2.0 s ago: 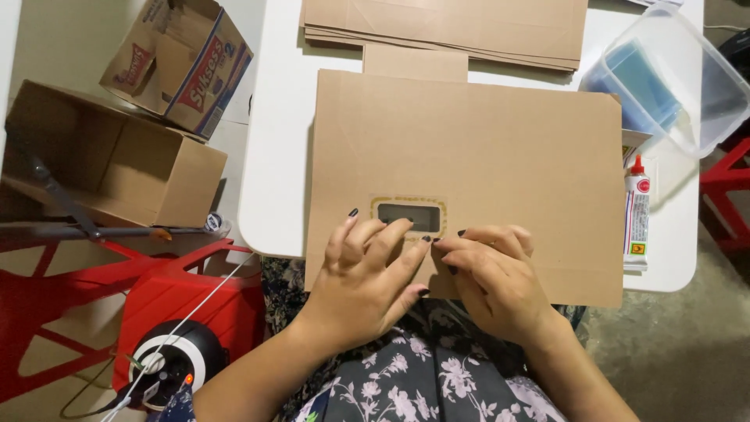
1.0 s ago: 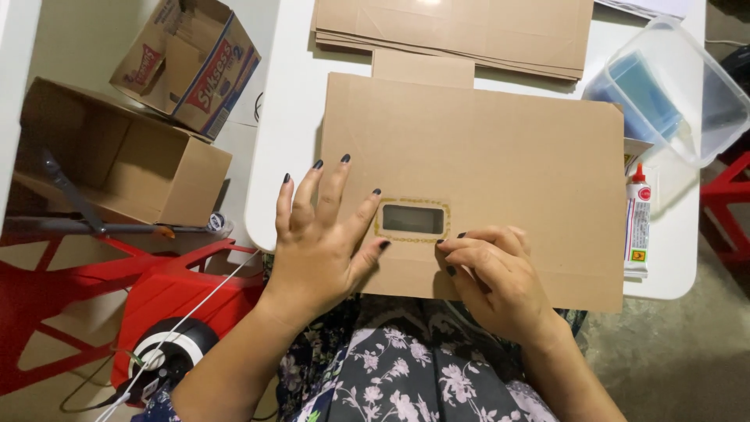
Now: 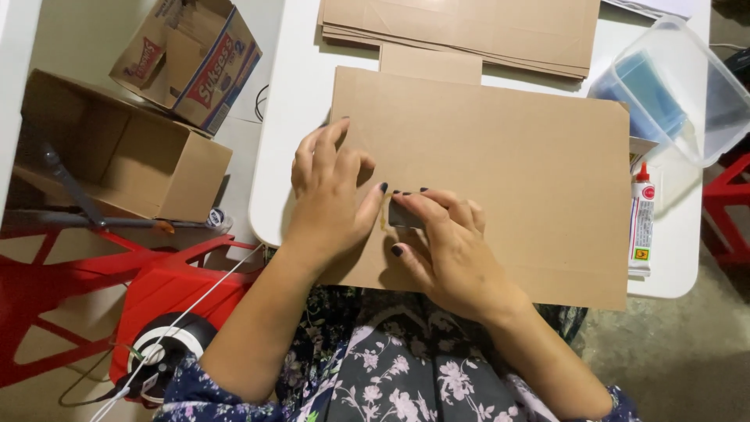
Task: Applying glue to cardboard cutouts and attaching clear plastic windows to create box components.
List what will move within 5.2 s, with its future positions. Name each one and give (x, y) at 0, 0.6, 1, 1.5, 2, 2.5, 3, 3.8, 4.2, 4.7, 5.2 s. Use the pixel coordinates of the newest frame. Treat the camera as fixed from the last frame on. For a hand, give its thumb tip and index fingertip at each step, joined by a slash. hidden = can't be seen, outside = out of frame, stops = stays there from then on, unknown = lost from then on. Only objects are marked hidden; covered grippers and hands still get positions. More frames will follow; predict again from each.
left hand: (376, 191)/(365, 172) (377, 189)/(366, 170) (371, 209)/(376, 215) (465, 301)/(439, 237) (460, 298)/(439, 239) (464, 301)/(438, 243) (436, 283)/(451, 243) (392, 267)/(375, 222) (409, 288)/(394, 232) (405, 257)/(387, 201) (408, 268)/(388, 240)
right hand: (402, 247)/(405, 198) (466, 239)/(476, 202) (483, 228)/(472, 225) (472, 257)/(454, 238) (474, 243)/(454, 217) (465, 235)/(457, 202) (482, 262)/(475, 242) (473, 264)/(467, 241) (466, 264)/(464, 243) stops

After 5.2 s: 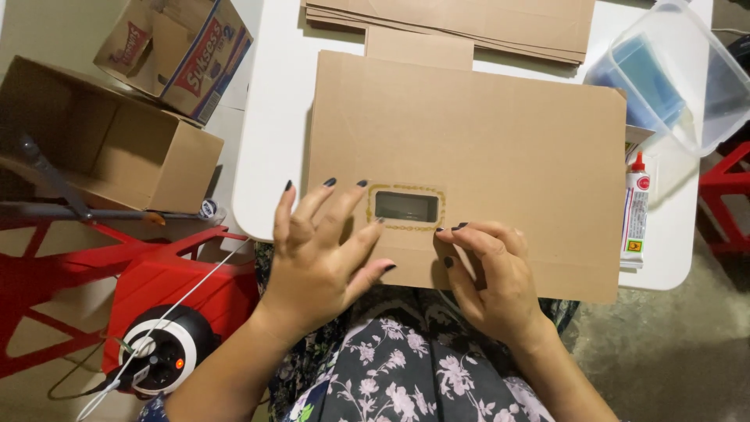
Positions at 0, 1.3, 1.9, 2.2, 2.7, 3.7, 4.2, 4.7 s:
left hand: (395, 262)/(374, 233) (403, 262)/(403, 231) (398, 293)/(409, 227) (399, 297)/(402, 231) (400, 293)/(402, 233) (367, 180)/(369, 175) (363, 179)/(369, 176) (369, 199)/(370, 177)
right hand: (455, 256)/(452, 234) (420, 285)/(419, 230) (427, 279)/(424, 228) (449, 268)/(444, 227) (437, 283)/(439, 235) (434, 275)/(438, 224) (386, 249)/(396, 192) (431, 248)/(440, 199)

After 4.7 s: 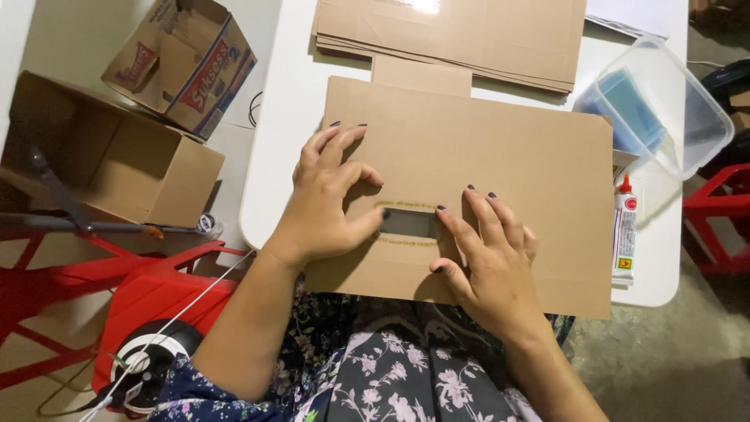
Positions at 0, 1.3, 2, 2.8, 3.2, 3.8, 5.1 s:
cardboard cutout with clear plastic window: (463, 199) (463, 199) (463, 199) (463, 199) (463, 199) (463, 199) (493, 204)
left hand: (375, 212)/(376, 192) (375, 199)/(370, 192) (375, 199)/(367, 190) (375, 202)/(366, 189) (392, 214)/(373, 192) (377, 227)/(374, 198) (339, 219)/(318, 157)
right hand: (433, 261)/(442, 214) (430, 263)/(441, 214) (430, 263)/(442, 213) (412, 257)/(419, 212) (428, 262)/(436, 214) (416, 292)/(417, 246) (627, 265)/(652, 245)

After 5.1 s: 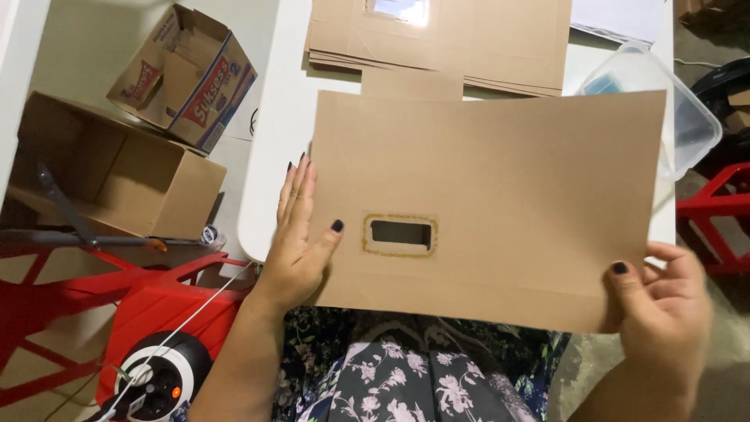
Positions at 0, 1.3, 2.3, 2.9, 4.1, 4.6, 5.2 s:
cardboard cutout with clear plastic window: (483, 209) (435, 55) stops
white glue tube with red nozzle: (627, 234) (627, 234) (657, 247) (658, 260) (441, 195) (420, 206) (413, 213)
left hand: (334, 227)/(313, 167) (401, 282)/(383, 242) (395, 316)/(383, 238) (395, 315)/(381, 240) (400, 280)/(358, 188) stops
right hand: (621, 266)/(645, 246) (638, 101)/(636, 98) (644, 250)/(665, 225) (650, 283)/(640, 249) (415, 215)/(408, 203) (390, 224)/(384, 218) (387, 229)/(381, 228)

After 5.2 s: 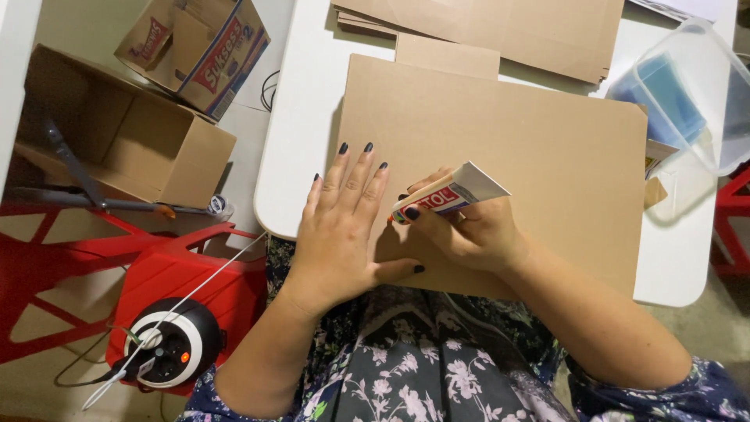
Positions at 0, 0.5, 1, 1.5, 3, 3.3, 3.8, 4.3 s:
white glue tube with red nozzle: (446, 196) (451, 185) (456, 176) (468, 169) (493, 165) (479, 170) (501, 171) (525, 180)
right hand: (417, 212)/(409, 210) (421, 196)/(413, 187) (425, 189)/(423, 174) (435, 184)/(432, 173) (465, 177)/(464, 178) (449, 183)/(455, 183) (470, 181)/(479, 185) (488, 190)/(490, 193)

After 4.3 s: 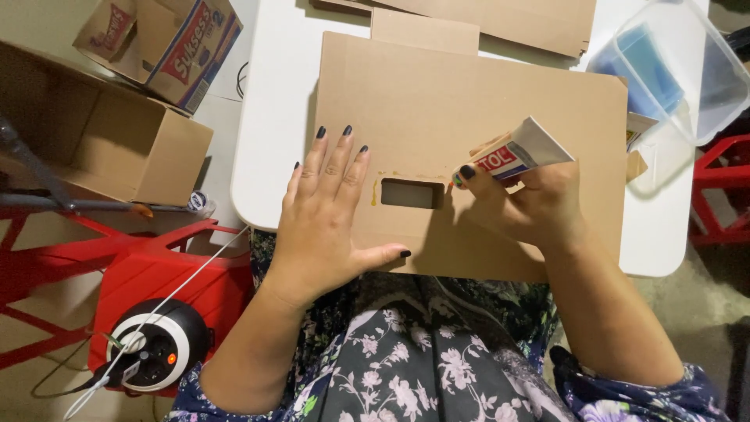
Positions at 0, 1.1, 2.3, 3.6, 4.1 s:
white glue tube with red nozzle: (510, 157) (491, 200) (416, 187) (502, 195) (526, 180)
right hand: (472, 169)/(474, 172) (456, 206)/(457, 200) (384, 197)/(380, 189) (467, 210)/(463, 204) (488, 191)/(488, 188)

